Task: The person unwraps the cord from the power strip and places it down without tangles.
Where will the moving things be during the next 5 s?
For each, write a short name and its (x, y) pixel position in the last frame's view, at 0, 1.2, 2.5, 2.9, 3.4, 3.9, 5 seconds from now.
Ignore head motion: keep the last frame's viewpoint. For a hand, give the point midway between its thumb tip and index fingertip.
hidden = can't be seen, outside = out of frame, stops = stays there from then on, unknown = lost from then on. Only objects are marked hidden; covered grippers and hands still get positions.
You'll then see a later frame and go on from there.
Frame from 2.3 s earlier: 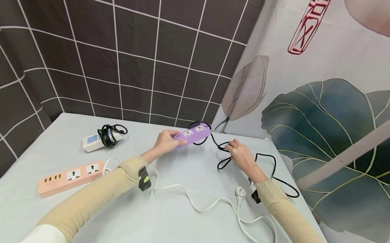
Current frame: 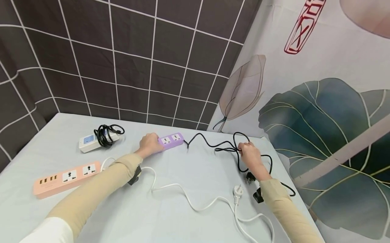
purple power strip with black cord: (169, 142) (168, 143) (159, 146) stops
white and blue power strip with black cord: (99, 140) (99, 140) (100, 139) (100, 139) (101, 139) (107, 136) (120, 135)
left hand: (162, 145) (160, 143) (91, 133) (94, 139) (96, 141) (103, 139) (117, 136)
right hand: (243, 151) (219, 144) (152, 125) (150, 126) (151, 129) (150, 128) (140, 122)

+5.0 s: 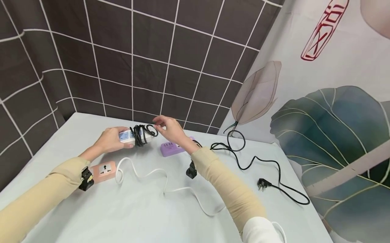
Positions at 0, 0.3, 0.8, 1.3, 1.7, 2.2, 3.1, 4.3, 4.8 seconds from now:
white and blue power strip with black cord: (135, 136) (140, 138) (147, 142) (148, 144) (148, 144) (148, 144) (149, 146) (145, 146) (143, 144)
left hand: (132, 137) (136, 138) (142, 140) (144, 142) (143, 143) (144, 143) (145, 144) (142, 143) (141, 142)
right hand: (156, 124) (153, 123) (148, 129) (148, 134) (150, 133) (152, 134) (154, 135) (158, 137) (156, 133)

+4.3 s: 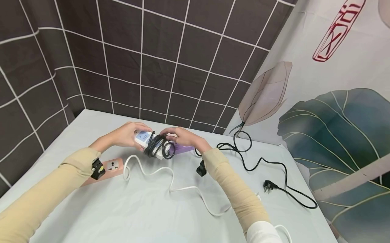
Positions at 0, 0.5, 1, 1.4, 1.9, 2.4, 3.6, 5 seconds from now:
white and blue power strip with black cord: (152, 144) (150, 142) (148, 140) (144, 135) (139, 130) (135, 129) (133, 132) (134, 137)
left hand: (149, 141) (148, 141) (145, 140) (140, 135) (135, 131) (130, 130) (129, 133) (130, 137)
right hand: (165, 136) (163, 132) (161, 131) (160, 132) (158, 135) (160, 136) (170, 137) (178, 128)

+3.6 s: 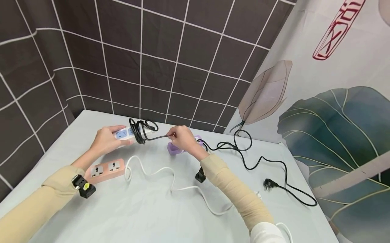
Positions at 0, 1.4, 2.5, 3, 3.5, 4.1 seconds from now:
right hand: (170, 137) (178, 128) (173, 147) (170, 152) (166, 157) (164, 141)

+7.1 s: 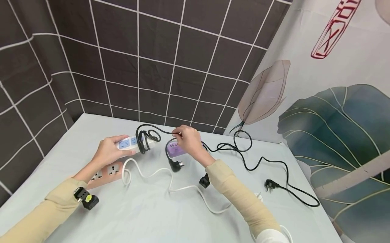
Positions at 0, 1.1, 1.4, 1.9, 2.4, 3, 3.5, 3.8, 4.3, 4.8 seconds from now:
white and blue power strip with black cord: (137, 143) (134, 139) (131, 138) (126, 136) (123, 133) (124, 131) (130, 134) (132, 137) (135, 141) (136, 139)
left hand: (132, 144) (129, 140) (126, 139) (121, 138) (118, 136) (118, 134) (125, 136) (127, 138) (130, 142) (131, 140)
right hand: (175, 134) (180, 132) (180, 134) (182, 142) (185, 148) (186, 150) (185, 147) (183, 145) (182, 139) (185, 131)

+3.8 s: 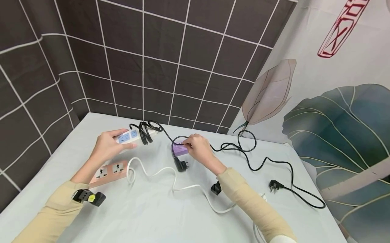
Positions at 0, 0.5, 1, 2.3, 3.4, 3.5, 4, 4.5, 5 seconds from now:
white and blue power strip with black cord: (136, 136) (140, 140) (140, 138) (130, 137) (116, 130) (116, 130) (122, 129) (126, 129) (131, 130)
left hand: (132, 137) (135, 141) (136, 139) (124, 138) (113, 131) (113, 131) (116, 131) (121, 132) (127, 133)
right hand: (187, 144) (186, 138) (189, 130) (194, 133) (199, 143) (199, 145) (195, 147) (192, 146) (188, 143)

